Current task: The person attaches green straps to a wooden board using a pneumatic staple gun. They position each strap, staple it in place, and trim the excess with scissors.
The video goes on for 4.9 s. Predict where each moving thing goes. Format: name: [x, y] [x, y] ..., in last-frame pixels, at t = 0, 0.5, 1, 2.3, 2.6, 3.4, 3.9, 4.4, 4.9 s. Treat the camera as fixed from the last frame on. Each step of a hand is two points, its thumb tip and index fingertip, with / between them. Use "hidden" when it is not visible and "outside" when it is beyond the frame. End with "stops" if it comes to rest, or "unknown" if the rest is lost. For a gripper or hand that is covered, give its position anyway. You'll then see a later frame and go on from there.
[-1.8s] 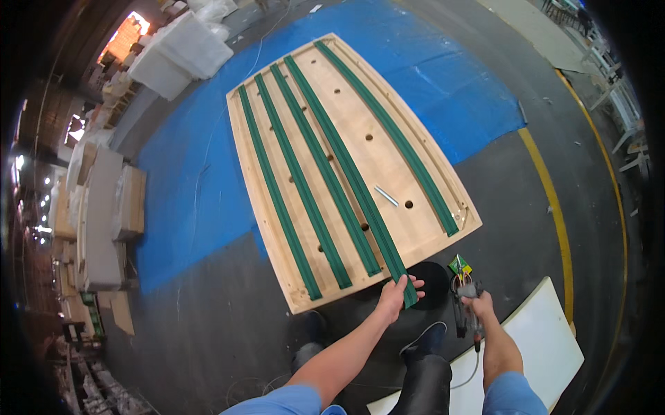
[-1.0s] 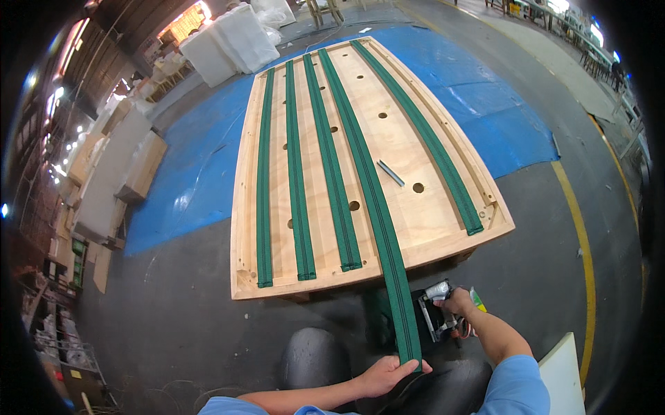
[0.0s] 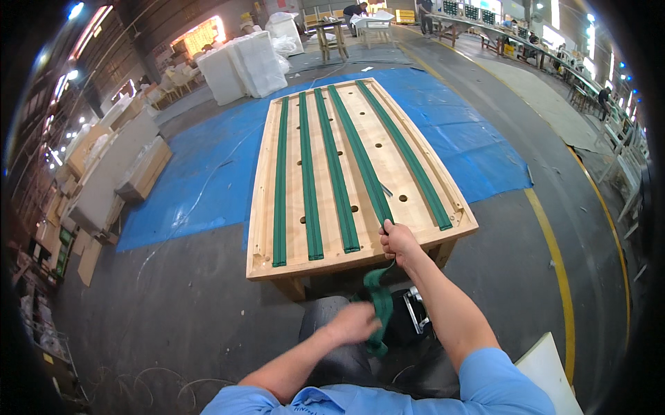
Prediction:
green webbing strap: [361, 156] [361, 165] [362, 177] [364, 183] [364, 183] [364, 184] [360, 177] stops
left hand: [376, 323]/[377, 311] [373, 257]/[384, 227] [375, 257]/[389, 240] [375, 258]/[392, 249] [375, 259]/[392, 249] [377, 261]/[394, 253] [374, 267]/[389, 257] [390, 266]/[402, 264] [390, 260]/[388, 284]
right hand: [383, 218]/[377, 231] [389, 253]/[384, 266] [389, 279]/[384, 292] [396, 299]/[391, 311] [396, 299]/[391, 311] [398, 306]/[393, 318] [390, 299]/[388, 311] [389, 296]/[388, 307] [389, 299]/[387, 302]

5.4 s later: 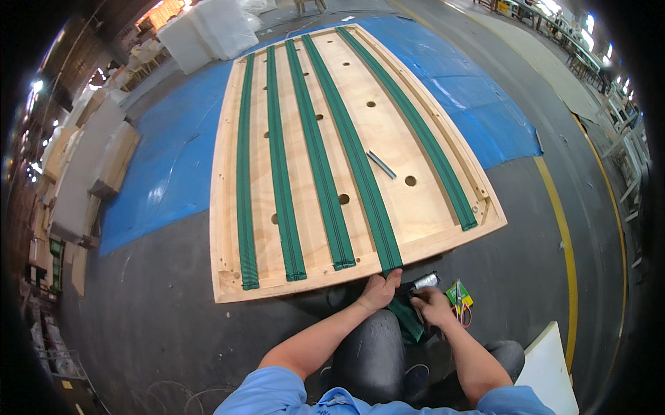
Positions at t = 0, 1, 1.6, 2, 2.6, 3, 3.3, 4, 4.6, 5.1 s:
pneumatic staple gun: [426, 288] [459, 299] [433, 268] [429, 268] [418, 271] [412, 275] [419, 280] [432, 277] [414, 267] [410, 267]
green webbing strap: [349, 137] [357, 146] [368, 149] [366, 149] [368, 150] [368, 148] [376, 150] [335, 131] [342, 132] [342, 132]
left hand: [399, 267]/[393, 285] [407, 269]/[404, 264] [418, 274]/[420, 252] [418, 272]/[422, 253] [415, 269]/[416, 253] [411, 270]/[413, 252] [417, 275]/[420, 255] [377, 216]/[387, 230] [379, 213]/[390, 223] [380, 214]/[390, 220]
right hand: [411, 300]/[416, 293] [452, 301]/[459, 290] [412, 268]/[425, 260] [408, 268]/[422, 256] [398, 273]/[413, 260] [393, 278]/[409, 262] [401, 281]/[418, 269] [418, 269]/[435, 254] [401, 263]/[419, 253] [399, 268]/[416, 251]

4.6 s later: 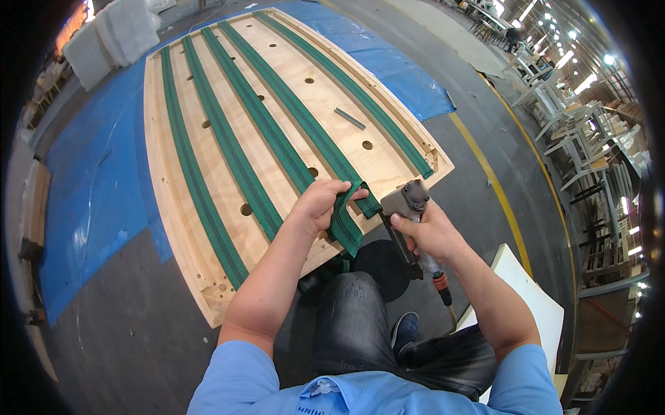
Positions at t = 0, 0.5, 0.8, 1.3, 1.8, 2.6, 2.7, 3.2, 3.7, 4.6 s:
pneumatic staple gun: [406, 216] [404, 216] [399, 216] [416, 227] [396, 276] [402, 271] stops
red-handled scissors: hidden hidden hidden hidden [425, 249] [427, 248] [445, 242] [432, 198] [407, 201] [427, 249]
green webbing strap: [294, 109] [296, 109] [292, 108] [294, 109] [290, 110] [285, 111] [286, 112] [288, 102] [288, 105] outside
left hand: [346, 181]/[356, 188] [348, 181]/[357, 185] [346, 182]/[357, 187] [347, 181]/[357, 187] [351, 183]/[356, 191] [336, 179]/[344, 188] [335, 179]/[342, 189] [346, 177]/[347, 190] [352, 186]/[356, 199] [372, 271]/[371, 265]
right hand: [391, 217]/[398, 206] [391, 222]/[396, 205] [388, 225]/[393, 207] [408, 237]/[405, 209] [385, 276]/[384, 269] [422, 254]/[426, 244] [444, 251]/[440, 238] [422, 216]/[416, 190] [403, 214]/[391, 194] [425, 257]/[425, 247]

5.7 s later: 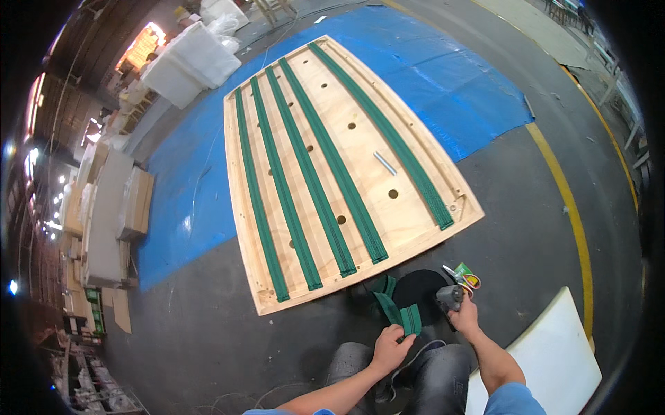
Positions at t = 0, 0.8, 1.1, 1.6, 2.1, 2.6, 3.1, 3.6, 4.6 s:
pneumatic staple gun: [451, 301] outside outside [290, 357] [266, 223] [272, 169] [321, 123] [342, 116] [346, 132]
green webbing strap: [401, 314] [206, 23] [185, 133] [189, 111] outside [287, 28] [305, 37] [311, 50] [295, 57]
left hand: [416, 335]/[412, 332] [181, 14]/[196, 20] [170, 83]/[185, 86] [189, 68]/[208, 73] outside outside [297, 25]/[302, 27] [301, 45]/[305, 50] [294, 60]/[296, 64]
right hand: [453, 307]/[463, 290] [432, 412]/[448, 405] [341, 406]/[371, 408] [275, 343]/[302, 351] [243, 223]/[270, 221] [261, 162]/[281, 162] [309, 117]/[321, 120] [337, 110]/[349, 113] [294, 50]/[298, 48]

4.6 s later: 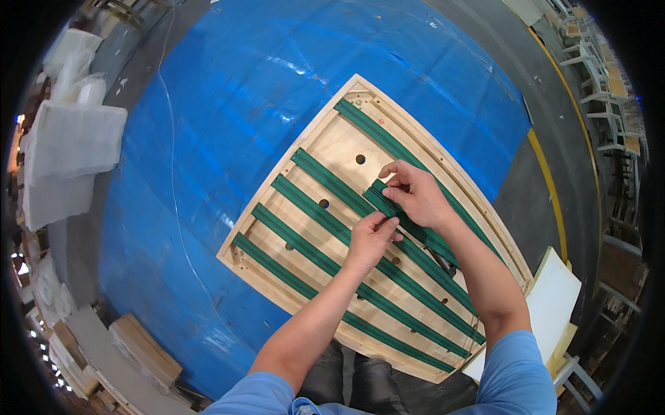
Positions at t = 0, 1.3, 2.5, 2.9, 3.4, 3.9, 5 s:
green webbing strap: [421, 230] [381, 180] [355, 164] [343, 156] [342, 155] [377, 178] [407, 204]
left hand: [392, 213]/[395, 216] [302, 137]/[296, 132] [321, 135]/[307, 145] [297, 123]/[307, 136] [317, 131]/[306, 146] [314, 134]/[300, 142] [308, 128]/[302, 136]
right hand: [388, 192]/[385, 177] [335, 125]/[338, 125] [331, 123]/[336, 122] [323, 126]/[330, 125] [322, 127]/[331, 124] [376, 196]/[379, 194] [444, 276]/[451, 265]

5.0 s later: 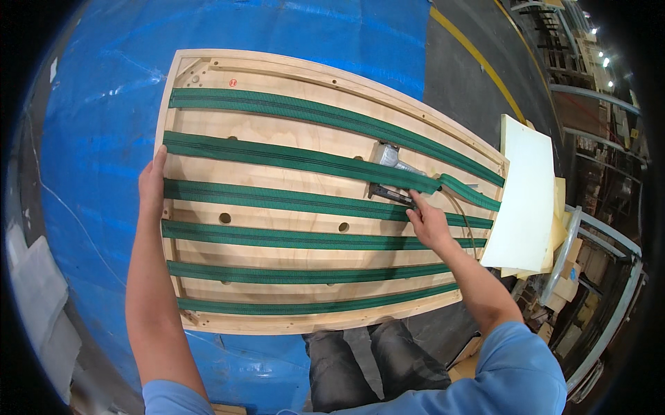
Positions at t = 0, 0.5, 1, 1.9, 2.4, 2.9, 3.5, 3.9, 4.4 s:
pneumatic staple gun: [393, 174] [393, 180] [381, 248] [180, 119] [178, 122] [176, 128] [180, 133] stops
green webbing strap: [317, 163] [292, 149] [275, 162] [250, 168] stops
left hand: [163, 145]/[168, 153] [165, 142]/[172, 153] [171, 144]/[169, 157] [173, 140]/[179, 158] [174, 142]/[180, 158] [174, 143]/[179, 160] [177, 150]/[179, 160] [174, 155]/[177, 159] [172, 157]/[177, 160]
right hand: [411, 212]/[412, 194] [406, 179]/[407, 162] [398, 258]/[381, 233] [178, 137]/[182, 121] [178, 137]/[172, 119] [176, 146]/[168, 123] [181, 152]/[178, 127] stops

